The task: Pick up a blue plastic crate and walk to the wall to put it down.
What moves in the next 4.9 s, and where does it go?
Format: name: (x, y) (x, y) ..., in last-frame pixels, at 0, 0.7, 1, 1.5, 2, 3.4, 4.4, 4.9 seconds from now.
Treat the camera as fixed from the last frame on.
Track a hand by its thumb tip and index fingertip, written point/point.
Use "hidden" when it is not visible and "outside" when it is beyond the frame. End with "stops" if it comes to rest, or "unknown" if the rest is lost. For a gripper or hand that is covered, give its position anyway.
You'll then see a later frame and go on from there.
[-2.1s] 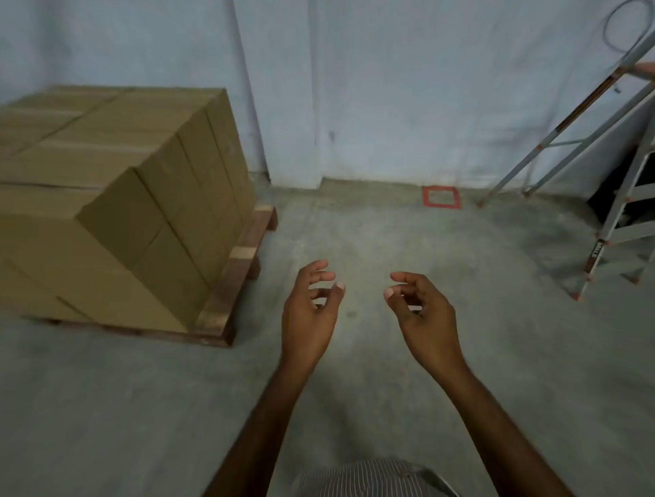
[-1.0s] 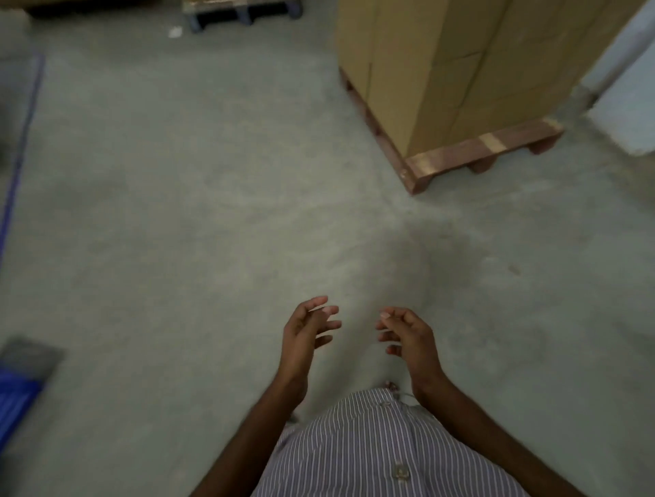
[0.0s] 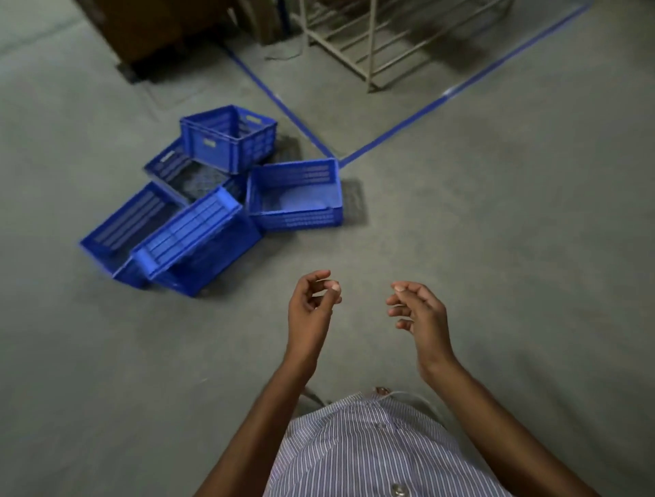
blue plastic crate with lattice bottom: (198, 243) (198, 243) (198, 243) (198, 243) (192, 237) (178, 247) (183, 182) (204, 199)
left hand: (332, 284)/(327, 273) (192, 175)/(190, 172) (181, 201)/(179, 199) (191, 231)/(198, 237) (192, 236)/(189, 243) (130, 250)/(128, 243) (97, 240)/(111, 235) (97, 231)/(117, 241)
right hand: (392, 290)/(387, 286) (230, 159)/(233, 164) (213, 182)/(212, 184) (218, 213)/(224, 216) (223, 210)/(223, 211) (163, 237)/(168, 230) (183, 125)/(174, 118) (200, 130)/(199, 131)

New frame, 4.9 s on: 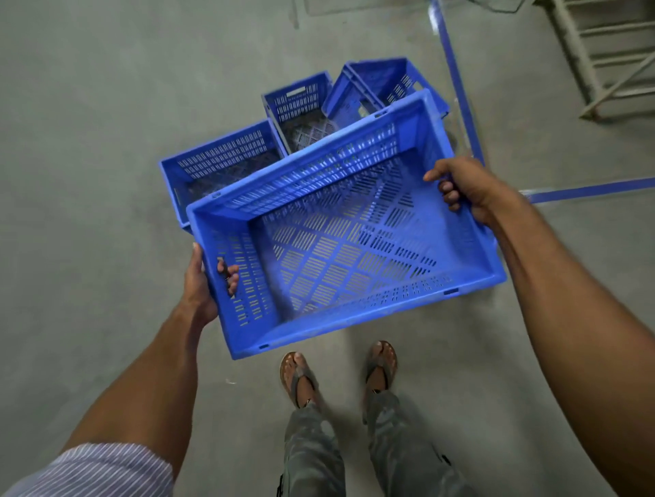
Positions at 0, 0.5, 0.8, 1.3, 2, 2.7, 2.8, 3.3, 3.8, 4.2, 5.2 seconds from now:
blue plastic crate with lattice bottom: (346, 234) (354, 243) (362, 268) (446, 420) outside outside outside hidden hidden hidden outside
left hand: (199, 243)/(220, 269) (211, 220)/(226, 251) (232, 182)/(232, 221) (403, 234)/(368, 264) outside unknown
right hand: (427, 176)/(427, 180) (466, 151)/(453, 195) (523, 225)/(504, 254) outside outside unknown

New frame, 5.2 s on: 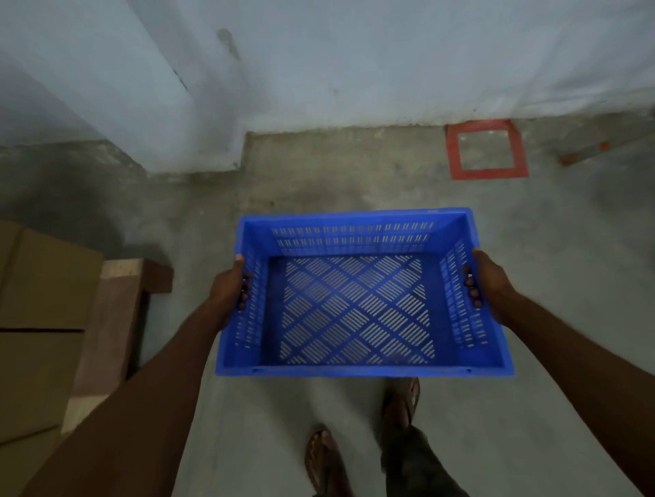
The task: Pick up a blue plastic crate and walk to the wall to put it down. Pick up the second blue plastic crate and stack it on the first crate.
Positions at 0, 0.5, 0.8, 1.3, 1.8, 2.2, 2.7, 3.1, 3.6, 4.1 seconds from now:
blue plastic crate with lattice bottom: (360, 297) (360, 220) (359, 212) (362, 210) (355, 210) (355, 210) (355, 210) (355, 210) (355, 210) hidden
left hand: (242, 253)/(253, 277) (278, 193)/(288, 207) (287, 187)/(295, 200) (290, 190)/(295, 202) (283, 228)/(286, 231) (310, 399)/(321, 396) unknown
right hand: (474, 247)/(464, 272) (431, 184)/(424, 201) (427, 179)/(421, 196) (424, 183)/(424, 196) (424, 220)/(424, 225) (499, 369)/(495, 371) unknown

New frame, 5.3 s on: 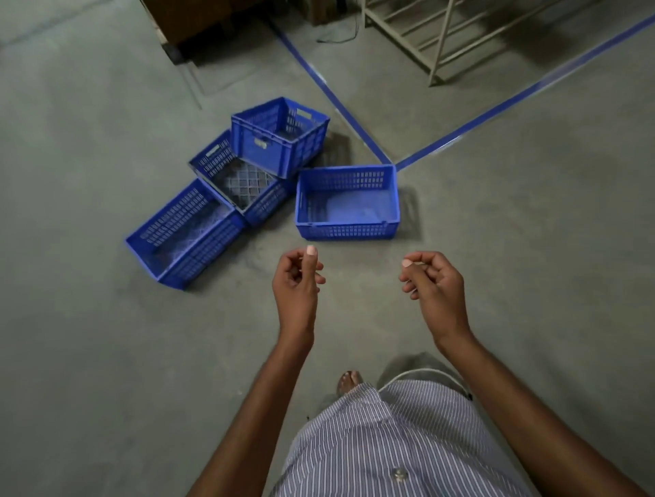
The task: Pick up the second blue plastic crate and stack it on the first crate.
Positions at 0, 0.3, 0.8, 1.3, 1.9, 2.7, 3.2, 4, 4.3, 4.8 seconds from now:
blue plastic crate with green spots: (279, 136) (279, 136) (279, 136) (279, 136) (280, 130) (264, 79) (270, 59) (268, 85) (289, 105) (305, 103)
left hand: (307, 241)/(311, 249) (267, 148)/(273, 155) (232, 96)/(235, 99) (258, 129)/(260, 131) (264, 121)/(262, 131) (265, 36)/(261, 47) outside (203, 6)/(205, 24) (215, 39)/(214, 50) (229, 32)/(226, 43)
right hand: (403, 259)/(403, 257) (349, 151)/(351, 154) (281, 94)/(279, 96) (288, 128)/(292, 133) (292, 140)/(296, 135) (294, 96)/(293, 92) (320, 100)/(320, 109) (342, 63)/(329, 77) (355, 45)/(348, 59) (374, 36)/(366, 51)

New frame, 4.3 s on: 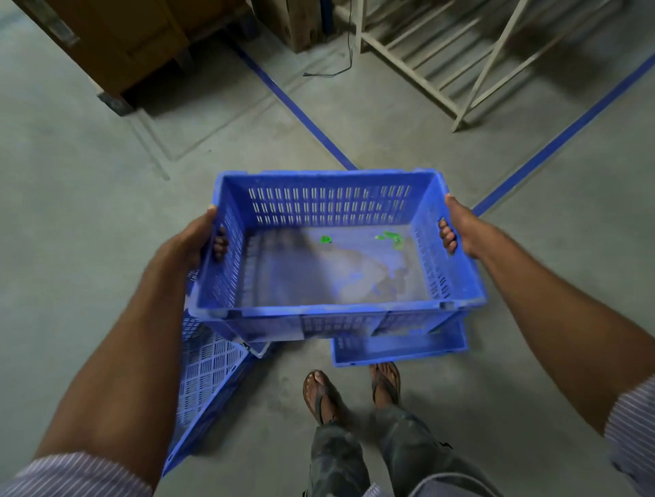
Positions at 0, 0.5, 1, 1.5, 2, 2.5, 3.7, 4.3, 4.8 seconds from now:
blue plastic crate with green spots: (334, 258) (366, 268) (415, 318) outside outside outside hidden hidden hidden
left hand: (218, 205)/(221, 231) (248, 209)/(249, 238) (274, 244)/(282, 294) (505, 403)/(446, 436) outside unknown
right hand: (450, 195)/(446, 223) (501, 203)/(498, 238) outside/(585, 369) outside unknown

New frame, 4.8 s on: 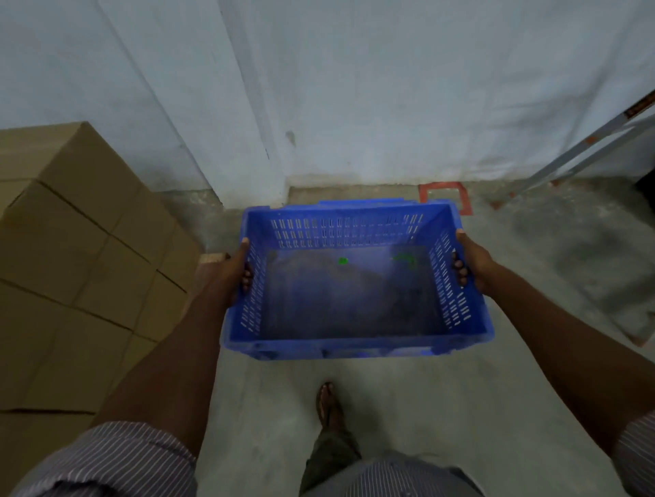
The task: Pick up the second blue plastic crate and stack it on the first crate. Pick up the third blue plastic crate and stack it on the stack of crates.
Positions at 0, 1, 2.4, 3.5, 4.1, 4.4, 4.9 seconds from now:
blue plastic crate with green spots: (354, 283) (359, 213) stops
left hand: (248, 240)/(247, 270) (306, 185)/(309, 196) (315, 189)/(318, 200) (317, 192)/(319, 204) (331, 194)/(331, 193) (344, 185)/(344, 183) (370, 252)/(367, 245)
right hand: (458, 231)/(458, 261) (408, 179)/(405, 195) (404, 186)/(404, 195) (408, 189)/(414, 196) (400, 198)/(400, 194) (414, 188)/(410, 185) (426, 248)/(422, 245)

